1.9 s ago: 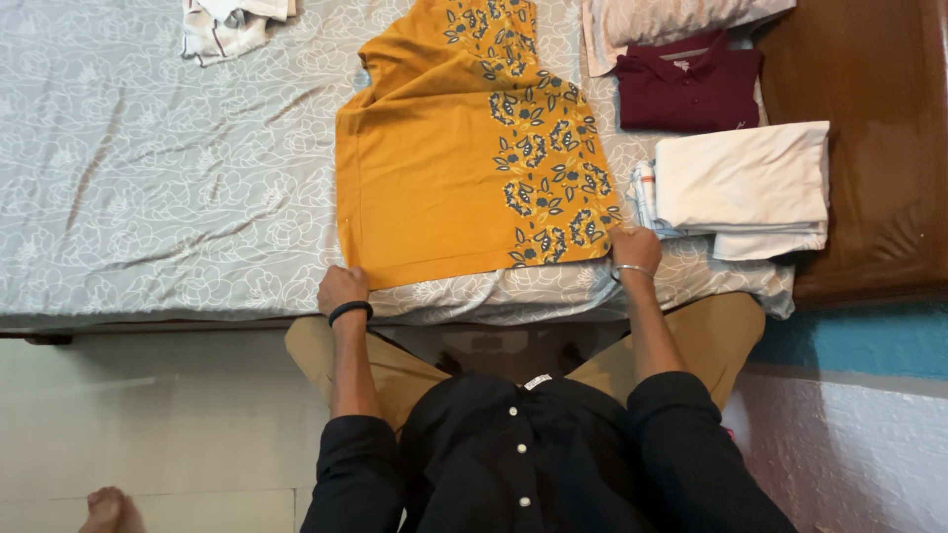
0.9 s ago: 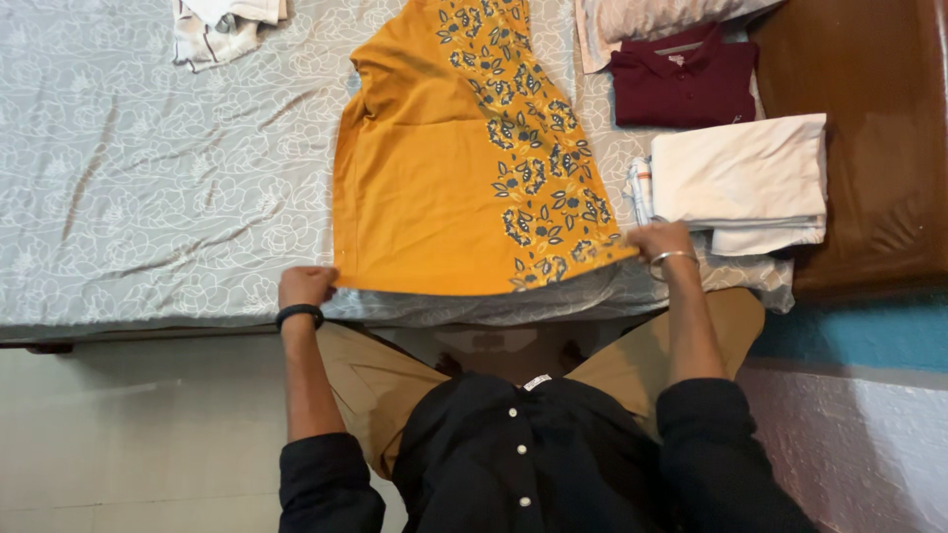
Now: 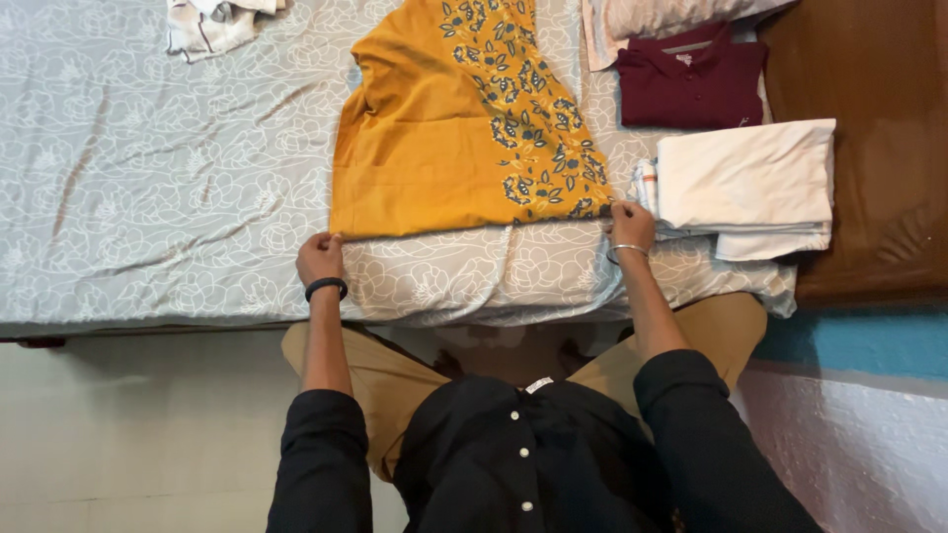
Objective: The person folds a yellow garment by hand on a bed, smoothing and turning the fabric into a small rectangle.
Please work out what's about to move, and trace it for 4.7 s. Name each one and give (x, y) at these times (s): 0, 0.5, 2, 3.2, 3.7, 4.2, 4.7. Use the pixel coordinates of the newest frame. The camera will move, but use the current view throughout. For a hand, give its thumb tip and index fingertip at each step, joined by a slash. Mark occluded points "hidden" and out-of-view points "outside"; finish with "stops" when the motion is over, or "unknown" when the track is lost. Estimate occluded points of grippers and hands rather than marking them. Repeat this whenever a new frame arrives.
yellow garment with floral print: (467, 130) (470, 132) (468, 150) stops
left hand: (337, 236)/(329, 236) (332, 242)/(325, 243) (331, 225)/(328, 228) (321, 246)/(303, 238) (328, 247)/(309, 235) (455, 243)/(439, 219) (480, 250)/(471, 216)
right hand: (614, 202)/(613, 203) (620, 213)/(614, 219) (606, 201)/(609, 202) (618, 219)/(628, 231) (617, 247)/(640, 251) (514, 237)/(523, 218) (517, 224)/(536, 189)

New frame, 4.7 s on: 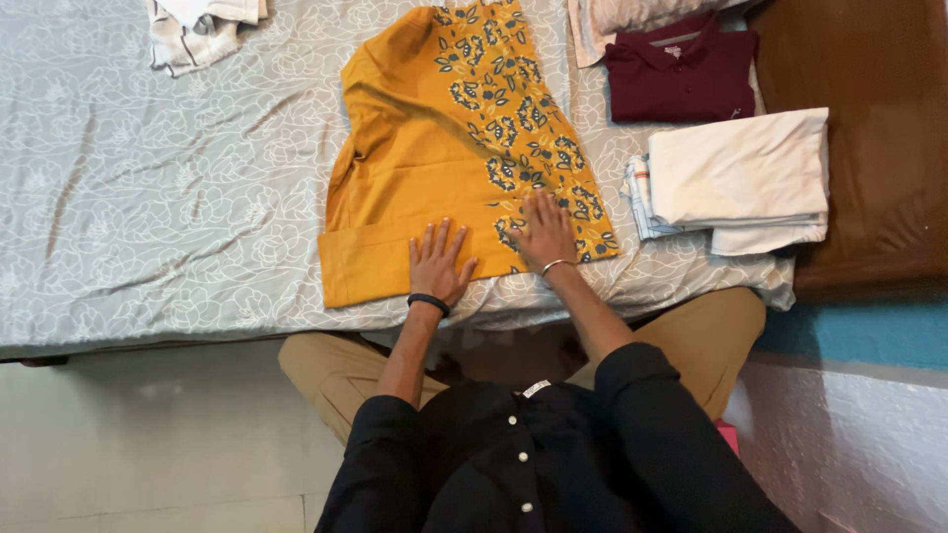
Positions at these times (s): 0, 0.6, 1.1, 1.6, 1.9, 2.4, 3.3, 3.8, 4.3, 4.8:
yellow garment with floral print: (459, 166) (459, 167) (460, 169) (460, 168) (461, 166) (469, 156) (454, 150) (464, 154) (463, 154) (446, 143)
left hand: (474, 261)/(463, 227) (435, 262)/(416, 228) (377, 260)/(349, 233) (368, 251)/(328, 233) (367, 238)/(328, 219) (349, 130)/(334, 134) (301, 44)/(307, 51) (361, 63)/(349, 66) (383, 74)/(389, 65) (345, 73)/(300, 26)
right hand: (510, 232)/(529, 195) (549, 222)/(576, 190) (549, 223)/(578, 192) (552, 222)/(578, 193) (543, 217)/(560, 188) (458, 195)/(472, 162) (458, 193)/(468, 162) stops

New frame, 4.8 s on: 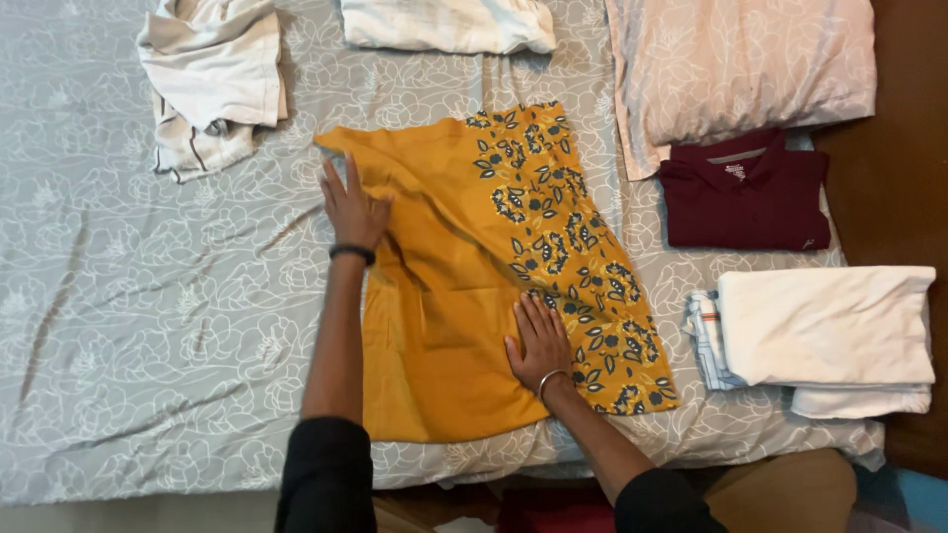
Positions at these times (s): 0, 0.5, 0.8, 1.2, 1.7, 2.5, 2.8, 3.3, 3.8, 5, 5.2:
yellow garment with floral print: (501, 281) (504, 278) (512, 292) (511, 306) (515, 310) (522, 333) (523, 323) (504, 307) (495, 304) (508, 290) (504, 286)
left hand: (391, 199)/(346, 156) (373, 330)/(355, 330) (389, 378)/(361, 375) (370, 412)/(358, 408) (361, 438)/(355, 444) (375, 466)/(363, 463) (397, 388)/(370, 372) (370, 229)/(347, 220) (347, 183)/(348, 174) (488, 287)/(481, 247) (469, 270)/(460, 232)
right hand: (509, 339)/(519, 303) (513, 341)/(523, 305) (517, 345)/(529, 306) (626, 377)/(643, 348) (675, 400)/(695, 410) (706, 424)/(720, 425) (623, 363)/(632, 342) (578, 209)/(588, 183) (574, 122)/(580, 132) (494, 277)/(497, 239) (507, 270)/(514, 229)

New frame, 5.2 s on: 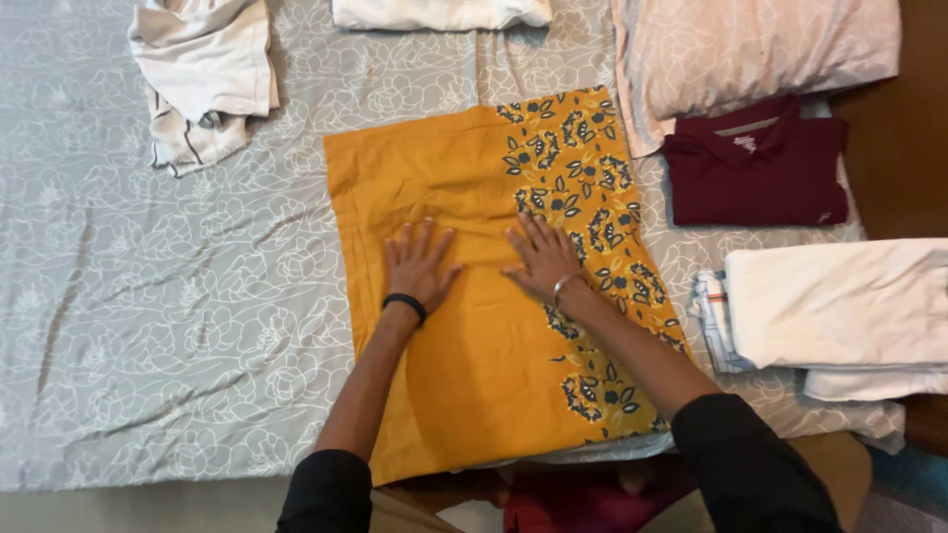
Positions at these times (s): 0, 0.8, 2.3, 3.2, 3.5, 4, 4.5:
yellow garment with floral print: (501, 284) (504, 292) (515, 331) (520, 334) (518, 349) (516, 332) (505, 280)
left hand: (464, 268)/(454, 229) (387, 292)/(358, 265) (398, 457)/(359, 445) (361, 491)/(351, 460) (351, 508)/(358, 493) (327, 410)/(332, 404) (352, 395)/(329, 389)
right hand: (503, 268)/(510, 224) (621, 258)/(648, 221) (690, 435)/(703, 416) (720, 439)/(722, 425) (718, 459)/(715, 453) (735, 370)/(731, 368) (691, 363)/(694, 354)

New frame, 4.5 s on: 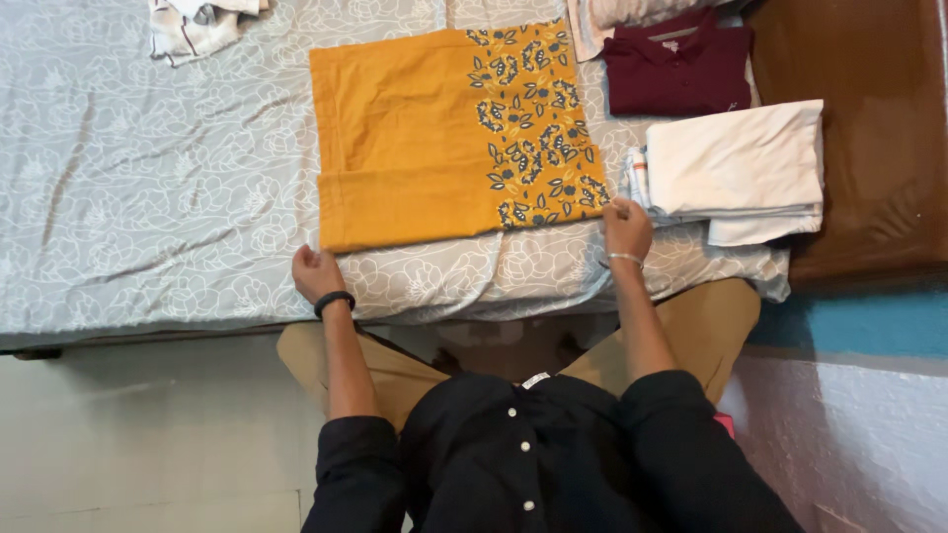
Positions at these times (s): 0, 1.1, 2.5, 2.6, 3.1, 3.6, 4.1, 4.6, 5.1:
yellow garment with floral print: (456, 136) (462, 157) (458, 184) stops
left hand: (324, 247)/(303, 244) (324, 263)/(330, 271) (478, 255)/(468, 224) (478, 256)/(468, 225) (479, 257)/(468, 227) (477, 259)/(467, 229) (508, 261)/(495, 227) (505, 250)/(501, 219) (416, 244)/(406, 214)
right hand: (610, 207)/(614, 204) (616, 230)/(612, 238) (489, 250)/(511, 214) (501, 240)/(522, 205) (553, 229)/(590, 200) (555, 258)/(600, 238) (532, 272)/(550, 247) stops

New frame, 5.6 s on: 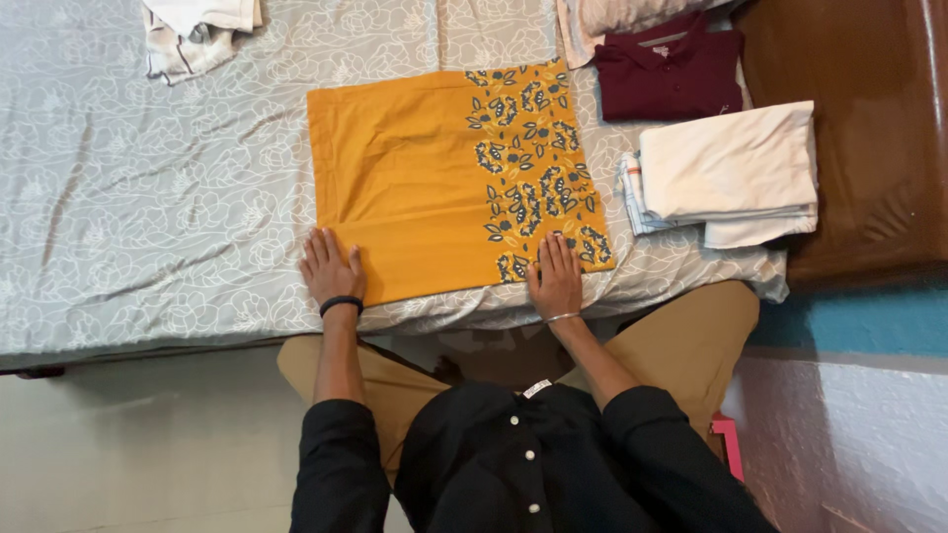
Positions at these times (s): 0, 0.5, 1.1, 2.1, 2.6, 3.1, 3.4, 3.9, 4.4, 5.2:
yellow garment with floral print: (453, 184) (453, 183) (453, 186) (453, 201) (449, 187) (448, 185) (448, 187) (451, 200) stops
left hand: (356, 247)/(327, 228) (345, 272)/(315, 262) (329, 292)/(309, 292) (287, 251)/(293, 250) (324, 231)/(303, 222) (322, 259)/(310, 261) (317, 264)/(311, 265) (320, 281)/(313, 287) (328, 284)/(310, 290) (473, 250)/(469, 223)
right hand: (531, 265)/(545, 240) (564, 250)/(570, 235) (603, 246)/(616, 259) (623, 207)/(623, 209) (588, 189)/(598, 178) (598, 218)/(606, 210) (600, 219)/(607, 211) (601, 236)/(606, 228) (600, 240)/(610, 231) (479, 245)/(483, 217)

